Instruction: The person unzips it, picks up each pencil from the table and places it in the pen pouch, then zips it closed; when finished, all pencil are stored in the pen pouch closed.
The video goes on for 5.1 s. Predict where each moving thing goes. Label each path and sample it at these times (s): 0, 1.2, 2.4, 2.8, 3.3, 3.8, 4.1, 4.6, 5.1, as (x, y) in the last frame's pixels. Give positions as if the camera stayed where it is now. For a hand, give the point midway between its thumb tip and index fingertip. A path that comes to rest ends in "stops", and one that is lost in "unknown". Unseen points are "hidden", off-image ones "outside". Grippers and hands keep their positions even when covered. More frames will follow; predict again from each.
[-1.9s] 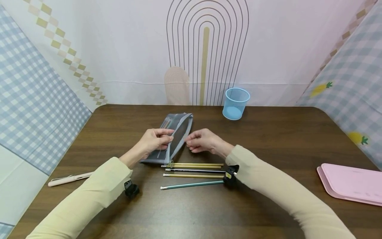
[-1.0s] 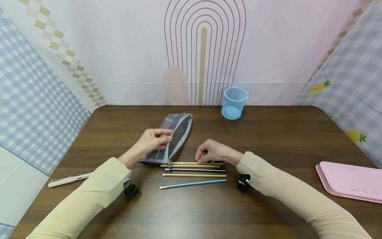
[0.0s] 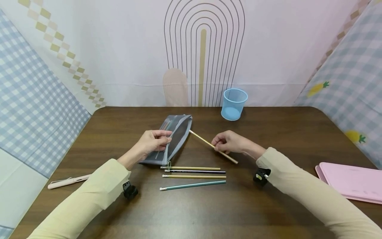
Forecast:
yellow pencil: (214, 147) (182, 140) hidden hidden hidden hidden hidden hidden hidden
yellow pencil: (191, 168) (191, 168) (191, 168) (191, 168) (191, 167) (191, 167) (198, 162) (203, 149) (188, 142)
right hand: (215, 148) (184, 136) (195, 155) (197, 164) (199, 166) (201, 167) (208, 162) (209, 152) (189, 143)

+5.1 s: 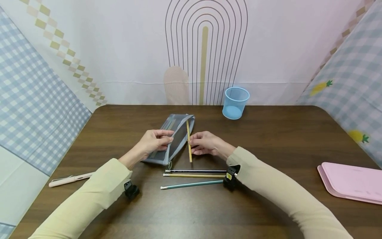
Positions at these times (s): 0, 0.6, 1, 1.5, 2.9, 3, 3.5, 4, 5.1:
yellow pencil: (189, 141) (179, 142) hidden hidden hidden hidden hidden hidden hidden
black pencil: (196, 171) (196, 171) (196, 171) (196, 171) (198, 169) (203, 166) (205, 149) (196, 145) hidden
right hand: (190, 142) (182, 140) (183, 141) (199, 159) (207, 168) (210, 165) (209, 152) (197, 147) (185, 142)

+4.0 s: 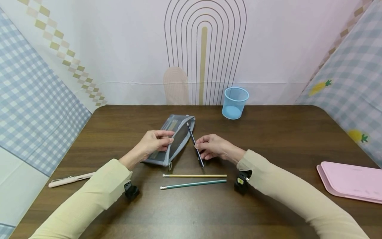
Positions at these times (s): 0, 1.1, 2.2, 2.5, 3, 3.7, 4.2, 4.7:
yellow pencil: (195, 175) (195, 175) (195, 175) (194, 176) (194, 177) (203, 146) (195, 149) (180, 145)
right hand: (197, 147) (185, 142) (199, 173) (200, 176) (202, 175) (204, 148) (195, 148) (185, 140)

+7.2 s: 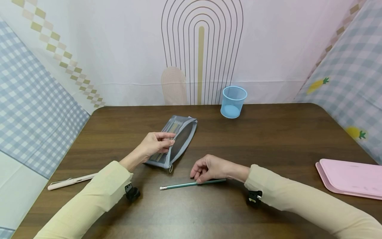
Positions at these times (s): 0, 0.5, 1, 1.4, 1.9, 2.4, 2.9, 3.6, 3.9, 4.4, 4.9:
gray mesh pen pouch: (174, 141) (174, 142) (174, 142) (174, 142) (174, 141) (174, 142) (175, 141) (178, 142) (184, 141) (193, 140) (199, 140)
teal pencil: (193, 184) (193, 184) (192, 183) (197, 156) (193, 148) (180, 142) hidden hidden hidden hidden hidden
left hand: (177, 139) (176, 140) (176, 139) (176, 139) (176, 139) (176, 139) (176, 139) (176, 140) (179, 144) (163, 148) (169, 147)
right hand: (196, 180) (198, 183) (199, 181) (200, 160) (193, 147) (182, 140) (186, 139) (205, 126) (213, 129) (224, 135) (231, 139)

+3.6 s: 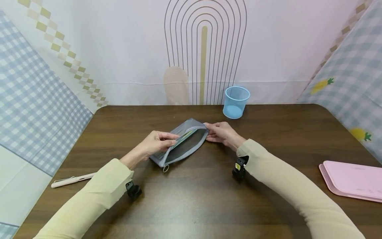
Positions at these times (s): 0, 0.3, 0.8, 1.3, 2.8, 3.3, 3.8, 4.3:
gray mesh pen pouch: (180, 142) (186, 141) (195, 140) (201, 141) (209, 139) stops
left hand: (179, 140) (181, 144) (165, 148) (171, 146) (180, 142) (178, 140) stops
right hand: (208, 126) (215, 130) (227, 135) (233, 140) (183, 160) (206, 150) (233, 146) (246, 148)

